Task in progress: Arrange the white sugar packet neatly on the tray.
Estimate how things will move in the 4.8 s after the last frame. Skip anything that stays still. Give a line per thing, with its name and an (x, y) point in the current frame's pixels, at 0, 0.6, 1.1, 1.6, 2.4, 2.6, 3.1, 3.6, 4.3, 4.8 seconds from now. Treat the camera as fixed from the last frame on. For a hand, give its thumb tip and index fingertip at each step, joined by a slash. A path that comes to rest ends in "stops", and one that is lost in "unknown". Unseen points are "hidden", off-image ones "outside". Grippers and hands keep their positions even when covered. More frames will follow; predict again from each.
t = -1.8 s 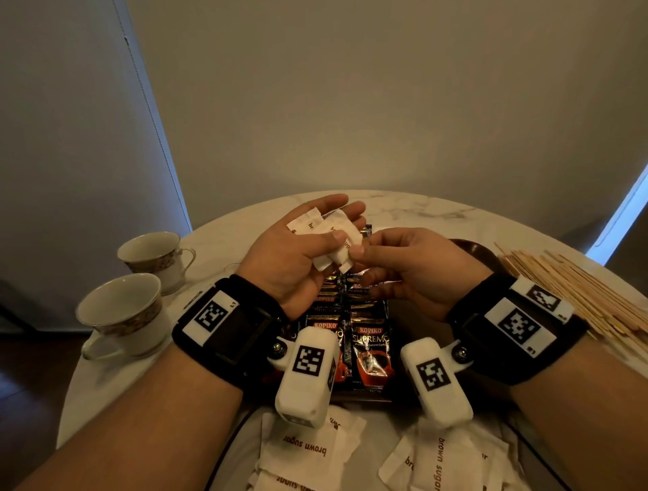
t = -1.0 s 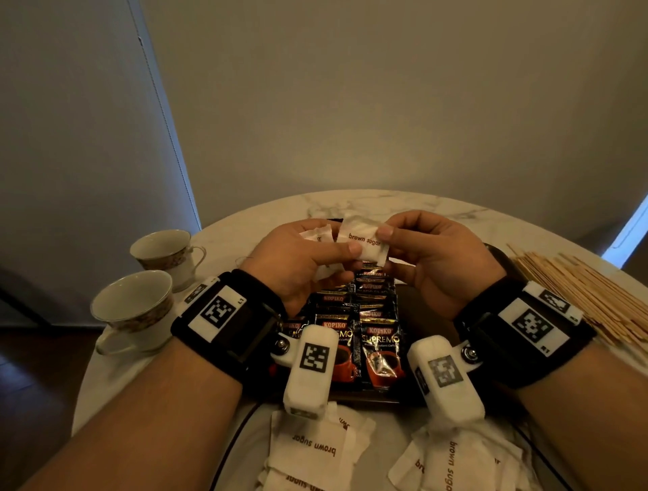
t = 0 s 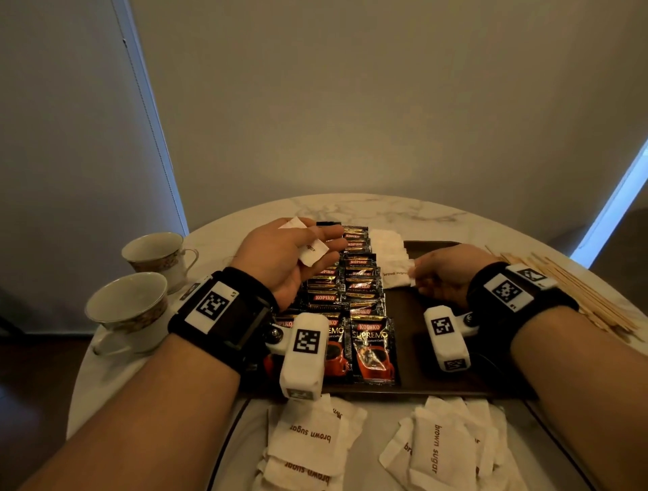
white sugar packet: (306, 242) (318, 245) (335, 244) (346, 247) (361, 231) (402, 253) (399, 282) (401, 288) stops
bunch of white sugar packets: (309, 445) (309, 445) (309, 445) (309, 445) (309, 445) (309, 445) (309, 445) (309, 445) (282, 460) (290, 399)
left hand: (316, 234)/(316, 224) (328, 227)/(326, 226) (340, 230)/(328, 230) (339, 247)/(344, 228) (336, 244)/(338, 217) (322, 236)/(323, 216) (309, 230)/(313, 216) (312, 221)/(312, 212) outside/(257, 487) outside/(245, 463)
right hand: (413, 278)/(411, 271) (394, 259)/(393, 263) (344, 241)/(342, 245) (344, 241)/(343, 226) (377, 235)/(380, 228) (415, 260)/(414, 251) (413, 288)/(410, 279) (400, 260)/(398, 260) outside/(264, 468) (275, 482)/(250, 419)

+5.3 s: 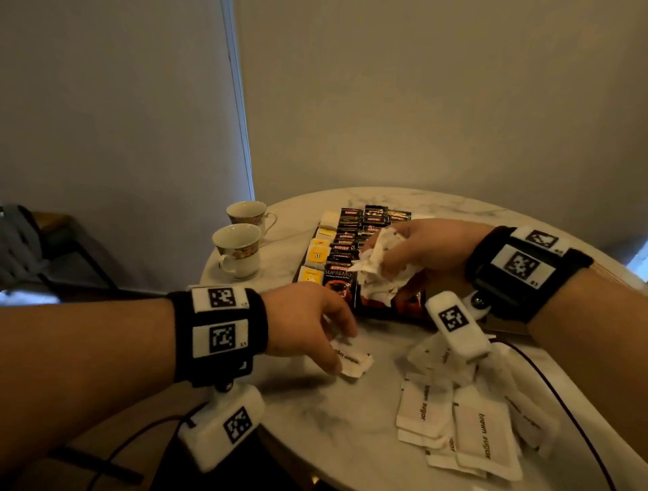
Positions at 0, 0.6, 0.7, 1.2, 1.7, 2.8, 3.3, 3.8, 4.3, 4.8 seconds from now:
bunch of white sugar packets: (383, 266) (407, 231) (397, 232) (387, 233) (368, 226) (358, 220) (353, 221) (353, 223) (386, 245) (370, 237)
white sugar packet: hidden hidden hidden hidden (421, 194) (439, 232) (437, 252) stops
left hand: (349, 370)/(361, 334) (362, 230)/(371, 223) (391, 206)/(406, 212) (403, 199)/(409, 210) (386, 195)/(389, 203) (388, 203)/(385, 201) (383, 203)/(377, 201) (384, 206)/(377, 202) (407, 238)/(418, 217) (396, 210)/(397, 207)
right hand: (385, 277)/(365, 258) (416, 226)/(405, 209) (410, 225)/(397, 210) (398, 212)/(394, 207) (415, 205)/(410, 205) (449, 239)/(444, 234) (447, 259)/(443, 256) (455, 241)/(453, 236) (415, 213)/(415, 214) (430, 201)/(424, 204)

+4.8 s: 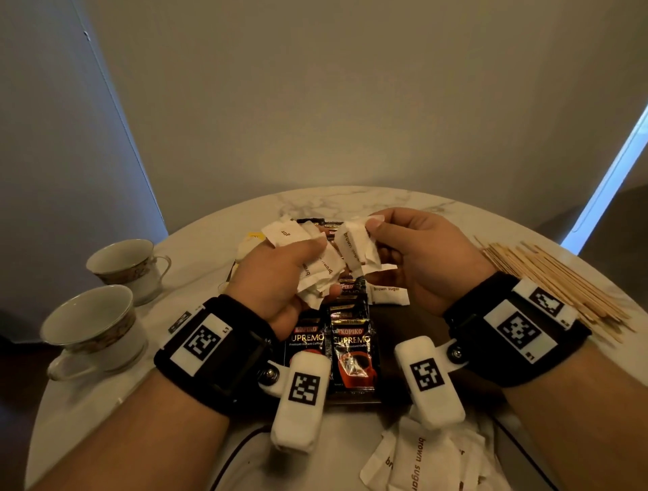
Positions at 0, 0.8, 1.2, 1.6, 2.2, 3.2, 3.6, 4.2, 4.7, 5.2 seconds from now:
bunch of white sugar packets: (307, 258) (308, 255) (297, 246) (295, 251) (287, 242) (311, 263) (312, 260) (304, 250) (314, 258) (317, 263)
white sugar packet: (357, 247) (356, 263) (354, 245) (386, 262) (388, 296) (389, 304) stops
white sugar packet: hidden hidden hidden hidden hidden hidden hidden (355, 250) (365, 256) (378, 256)
left hand: (326, 239)/(328, 233) (349, 246)/(337, 235) (334, 238)/(331, 229) (329, 239)/(325, 241) (317, 233)/(310, 230) (341, 235)/(339, 247) (336, 227)/(340, 243) (346, 255)/(339, 235) (349, 248)/(349, 242) (348, 248)/(348, 254)
right hand: (368, 223)/(361, 229) (357, 244)/(343, 241) (352, 244)/(348, 241) (392, 261)/(383, 253) (396, 287)/(387, 284) (321, 278)/(336, 272) (325, 276)/(332, 274) (344, 247)/(344, 239) (369, 227)/(358, 229) (389, 259)/(392, 251)

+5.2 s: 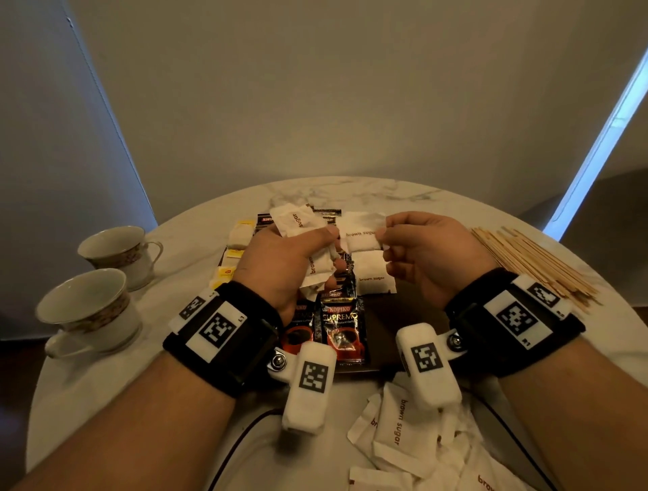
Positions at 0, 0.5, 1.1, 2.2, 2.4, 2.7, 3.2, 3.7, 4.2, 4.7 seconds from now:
bunch of white sugar packets: (306, 244) (282, 231) (290, 232) (294, 235) (306, 243) (335, 275) (315, 246) (313, 243) (310, 249) (301, 240)
white sugar packet: (362, 232) (381, 279) (375, 286) (379, 288) (379, 288) (379, 288) (379, 288) (379, 288) hidden hidden
white sugar packet: hidden hidden hidden hidden hidden (336, 242) (367, 237) (357, 241) (377, 284) (386, 292)
left hand: (335, 229)/(335, 234) (309, 215)/(310, 218) (314, 228)/(319, 230) (316, 235)/(324, 236) (324, 242)/(333, 241) (362, 281)/(364, 261) (340, 222)/(335, 224) (345, 243)/(329, 222) (341, 257)/(326, 232) (327, 241)/(316, 225)
right hand: (375, 240)/(377, 232) (396, 281)/(395, 281) (376, 261)/(372, 263) (390, 215)/(384, 227) (393, 205)/(379, 222) (339, 239)/(334, 234) (367, 218)/(368, 217) (353, 238)/(348, 227) (390, 273)/(376, 270) (403, 277)/(386, 279)

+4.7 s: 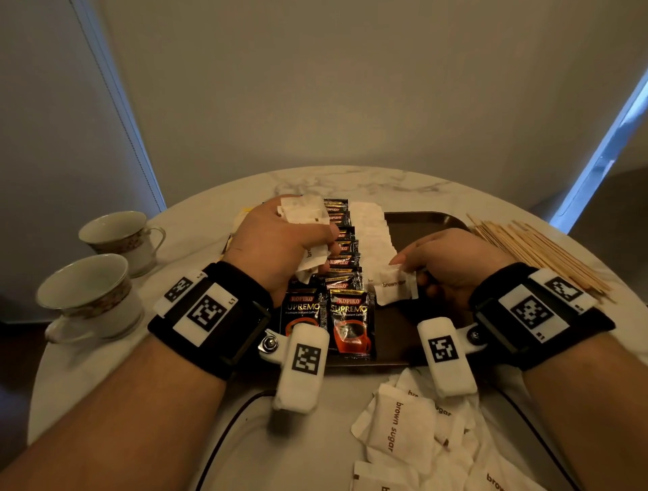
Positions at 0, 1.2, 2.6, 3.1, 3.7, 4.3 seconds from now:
bunch of white sugar packets: (308, 229) (302, 225) (329, 264) (331, 265) (308, 253) (314, 249)
white sugar packet: hidden hidden hidden (348, 229) (376, 221) (372, 251)
left hand: (335, 230)/(324, 214) (333, 223)/(324, 210) (349, 272)/(357, 239) (345, 267)/(360, 231) (322, 236)/(331, 224) (338, 217)/(341, 223)
right hand: (411, 270)/(394, 271) (408, 284)/(405, 281) (345, 236)/(352, 240) (364, 239)/(364, 234) (381, 218)/(398, 215) (366, 232)/(365, 227)

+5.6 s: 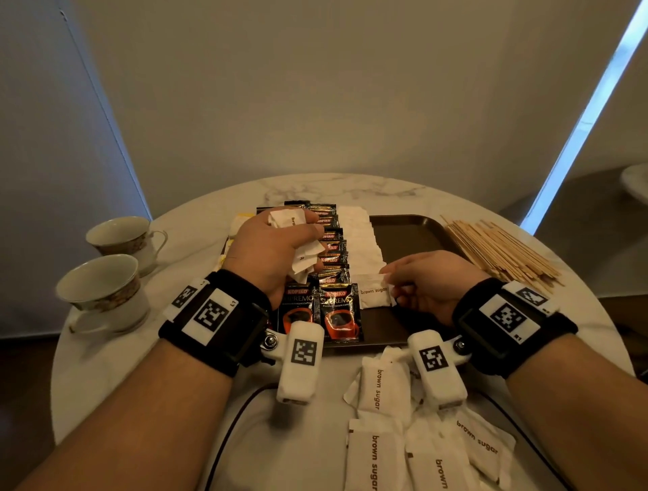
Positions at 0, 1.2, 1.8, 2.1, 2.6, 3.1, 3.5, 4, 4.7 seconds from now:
bunch of white sugar packets: (298, 241) (325, 265) (310, 256) (305, 250) (297, 247) (297, 247) (304, 251) (302, 232) (303, 244)
white sugar packet: hidden (329, 243) (348, 228) (338, 234) (387, 293) (377, 300) stops
white sugar packet: hidden hidden hidden hidden hidden hidden hidden (327, 245) (345, 226)
left hand: (321, 231)/(317, 222) (352, 274)/(341, 237) (341, 235)/(332, 236) (331, 234)/(320, 228) (323, 239)/(319, 228) (318, 235)/(316, 224) (316, 242)/(319, 227) (323, 235)/(310, 205) (338, 246)/(323, 225)
right hand: (389, 284)/(382, 277) (334, 240)/(335, 245) (354, 224)/(344, 223) (348, 236)/(343, 227) (396, 281)/(383, 279) (386, 291)/(374, 289) (369, 276)/(365, 278) (332, 234)/(332, 239) (344, 236)/(336, 231)

